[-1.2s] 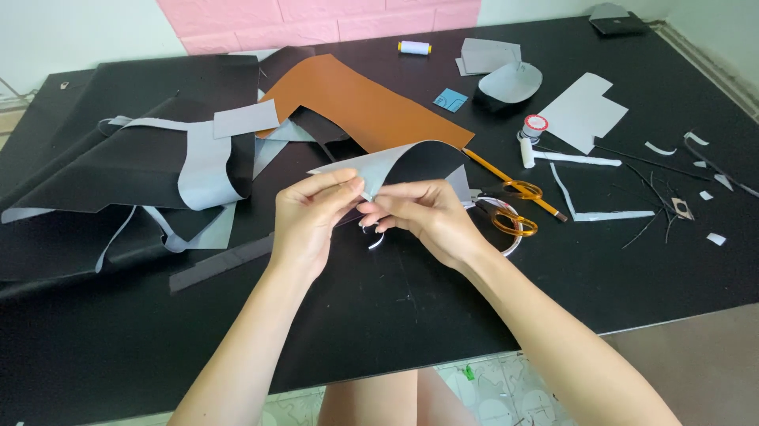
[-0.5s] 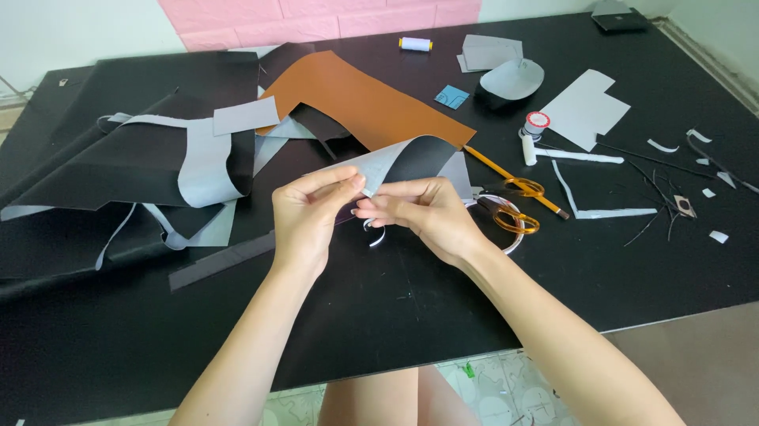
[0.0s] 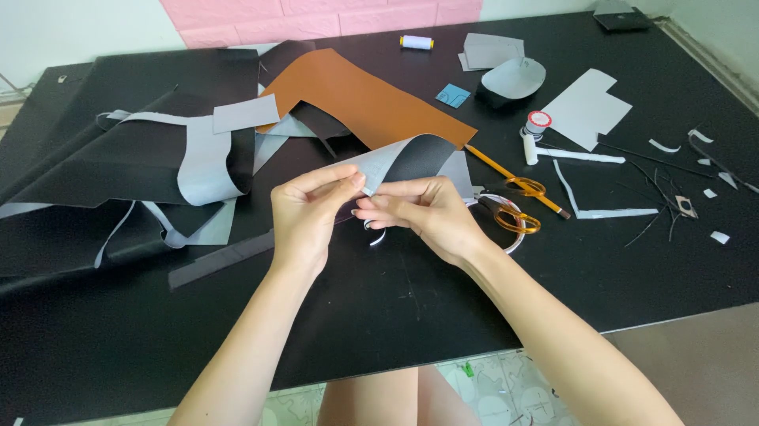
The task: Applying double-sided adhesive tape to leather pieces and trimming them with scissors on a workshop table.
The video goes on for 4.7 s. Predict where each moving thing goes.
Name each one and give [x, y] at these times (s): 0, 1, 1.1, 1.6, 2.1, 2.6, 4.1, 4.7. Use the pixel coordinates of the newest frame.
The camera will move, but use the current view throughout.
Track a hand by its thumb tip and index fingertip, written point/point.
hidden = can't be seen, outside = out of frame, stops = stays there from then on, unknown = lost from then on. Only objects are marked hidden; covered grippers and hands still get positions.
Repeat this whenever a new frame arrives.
left hand: [362, 178]/[351, 163] [369, 183]/[361, 169] [366, 181]/[358, 166] [365, 181]/[358, 167] [367, 183]/[360, 168] [363, 178]/[355, 166] [362, 177]/[357, 161] [362, 193]/[372, 191]

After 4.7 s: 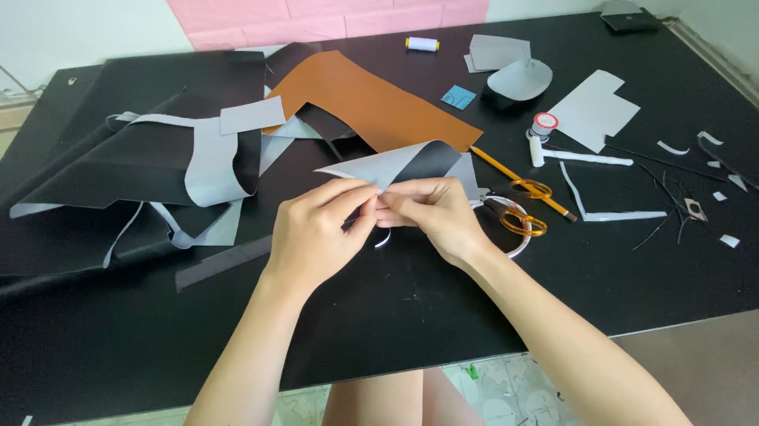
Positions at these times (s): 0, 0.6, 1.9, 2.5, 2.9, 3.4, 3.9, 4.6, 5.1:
black leather piece with gray backing: [401, 163] [404, 162] [357, 183] [381, 173] [397, 160] [377, 151] [374, 145] [377, 156] [378, 155]
white tape backing strip: [379, 191] [346, 176] [312, 237] hidden hidden hidden hidden hidden hidden
left hand: [369, 196]/[379, 194] [339, 172]/[344, 170] [320, 182]/[305, 192] [367, 189]/[343, 216] [384, 207]/[390, 207] [378, 199]/[382, 192] [380, 198]/[386, 187] [383, 192]/[385, 183] [384, 189]/[383, 183]
right hand: [382, 198]/[373, 191] [385, 202]/[376, 192] [411, 202]/[390, 202] [378, 199]/[370, 191] [394, 183]/[394, 186] [390, 197]/[382, 174] [389, 190]/[383, 177] [387, 192]/[377, 188] [386, 194]/[375, 184]

